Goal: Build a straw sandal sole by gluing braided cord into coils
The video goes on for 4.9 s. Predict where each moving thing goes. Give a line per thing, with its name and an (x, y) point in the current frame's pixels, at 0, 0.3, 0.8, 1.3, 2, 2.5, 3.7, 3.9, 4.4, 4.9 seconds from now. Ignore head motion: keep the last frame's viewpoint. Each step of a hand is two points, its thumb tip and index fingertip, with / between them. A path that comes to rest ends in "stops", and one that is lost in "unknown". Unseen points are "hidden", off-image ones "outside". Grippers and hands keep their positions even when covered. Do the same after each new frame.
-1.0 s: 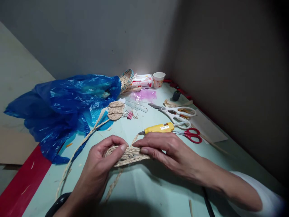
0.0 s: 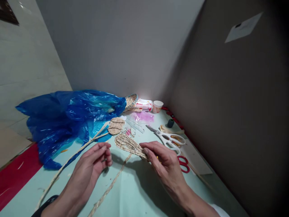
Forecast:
coiled straw sole with trailing braided cord: (132, 146) (132, 146) (142, 135) (133, 145) (123, 152) (125, 150) (145, 128) (145, 128) (147, 119) (113, 20)
left hand: (109, 146)/(110, 145) (114, 149)/(115, 152) (86, 131)/(82, 134) (109, 139)/(102, 155) (107, 141)/(110, 142) (99, 136)/(96, 147) (99, 145)/(94, 153) (101, 151)/(107, 149) (92, 161)/(94, 161) (109, 163)/(112, 146)
right hand: (146, 149)/(139, 149) (146, 149)/(140, 148) (155, 141)/(150, 139) (151, 151)/(145, 148) (142, 157)/(135, 156) (143, 154)/(137, 153) (158, 136)/(153, 133) (159, 135)/(154, 132) (158, 128)/(154, 124) (133, 30)/(120, 40)

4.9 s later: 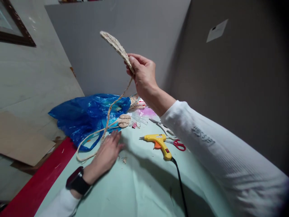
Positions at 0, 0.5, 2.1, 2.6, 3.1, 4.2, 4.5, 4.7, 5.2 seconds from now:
coiled straw sole with trailing braided cord: (118, 48) (134, 81) (139, 89) (132, 99) (129, 116) (126, 142) (128, 142) (128, 143) (127, 141)
small straw scraps: (124, 160) (124, 169) hidden hidden hidden hidden hidden hidden hidden
left hand: (123, 145)/(123, 134) (129, 158)/(130, 143) outside unknown
right hand: (130, 52)/(123, 58) (141, 85)/(139, 85) (146, 93)/(144, 94) (141, 103)/(138, 103) (143, 118)/(138, 118) (134, 137)/(129, 137) (137, 135)/(132, 136) (139, 133)/(135, 133) (139, 133)/(135, 136)

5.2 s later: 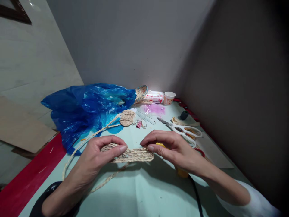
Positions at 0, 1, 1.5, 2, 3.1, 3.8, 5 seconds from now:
coiled straw sole with trailing braided cord: (130, 155) (122, 149) (126, 163) (131, 175) (128, 170) (131, 177) (131, 178)
yellow hot glue gun: (162, 146) (171, 135) (161, 122) (147, 132) (175, 131) (166, 148) (164, 146)
left hand: (128, 144)/(125, 150) (117, 140)/(116, 144) (123, 151)/(121, 157) (127, 159)/(127, 165) (121, 154)/(125, 159) (123, 158)/(126, 162) (121, 157)/(124, 157)
right hand: (148, 146)/(142, 148) (174, 140)/(179, 137) (151, 149)/(154, 136) (141, 159)/(146, 147) (178, 139)/(168, 145) (179, 162)/(170, 156) (178, 161)/(163, 147)

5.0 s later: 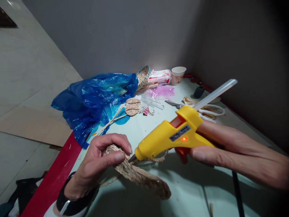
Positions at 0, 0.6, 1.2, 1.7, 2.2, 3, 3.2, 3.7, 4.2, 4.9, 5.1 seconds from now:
coiled straw sole with trailing braided cord: (138, 174) (138, 175) (137, 177) (137, 175) (136, 175) (132, 170) (131, 169) (126, 165) (123, 161) (119, 159) (119, 149)
yellow hot glue gun: (173, 136) (176, 135) (178, 136) (179, 136) (181, 135) (184, 134) (185, 134) (184, 132) (188, 129) (193, 125) (192, 115)
left hand: (124, 153)/(128, 153) (124, 155)/(128, 154) (123, 156)/(127, 155) (124, 155)/(128, 156) (124, 154)/(127, 155) (118, 152)/(122, 152) (117, 150)/(121, 150) (113, 148)/(117, 147) (109, 146)/(113, 146) (107, 143)/(109, 144) (105, 139)/(107, 139)
right hand: (191, 153)/(171, 138) (194, 150)/(181, 145) (195, 151)/(187, 150) (196, 152)/(188, 150) (195, 153)/(181, 142) (199, 153)/(180, 132) (201, 153)/(183, 136) (197, 149)/(183, 141) (203, 150)/(188, 139) (209, 148)/(194, 132) (203, 129)/(193, 130)

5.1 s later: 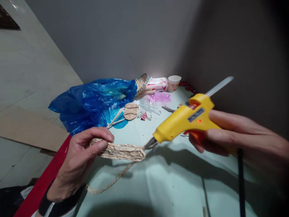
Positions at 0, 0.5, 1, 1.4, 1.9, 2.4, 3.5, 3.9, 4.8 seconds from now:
coiled straw sole with trailing braided cord: (119, 151) (113, 137) (130, 160) (134, 159) (135, 156) (134, 156) (137, 167) (138, 172) (142, 161)
yellow hot glue gun: (189, 119) (174, 145) (172, 155) stops
left hand: (106, 140)/(108, 141) (103, 140)/(107, 137) (117, 154)/(122, 156) (125, 152)/(130, 154) (124, 148)/(130, 150) (124, 145)/(128, 148) (141, 153)/(146, 157) (145, 157)/(146, 161) (147, 159)/(147, 165)
right hand: (199, 131)/(190, 133) (181, 146)/(191, 153) (155, 145)/(145, 145) (159, 150)/(151, 150) (167, 153)/(153, 156) (167, 151)/(152, 154) (155, 159)/(148, 153) (155, 163)/(145, 158) (153, 157)/(150, 159)

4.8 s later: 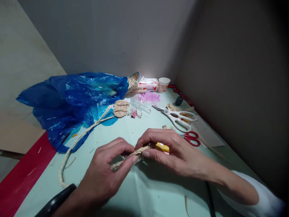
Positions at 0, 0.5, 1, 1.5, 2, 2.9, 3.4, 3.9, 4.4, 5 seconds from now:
coiled straw sole with trailing braided cord: (130, 157) (129, 160) (128, 153) (126, 147) (138, 109) (134, 113) (134, 115) (133, 117) (137, 112) (132, 122)
left hand: (135, 155)/(135, 161) (134, 158)/(136, 161) (130, 150)/(132, 155) (108, 125)/(118, 127) (131, 126)/(128, 124) (145, 118)/(142, 122) (144, 121)/(143, 123) (143, 125)/(141, 124) (117, 120)/(116, 119) (101, 111)/(96, 99)
right hand: (141, 151)/(138, 154) (145, 146)/(139, 152) (142, 150)/(138, 148) (145, 132)/(146, 132) (165, 111)/(163, 111) (153, 122)/(151, 131) (151, 125)/(148, 131) (150, 128)/(149, 134) (153, 121)/(151, 126) (150, 129)/(149, 135)

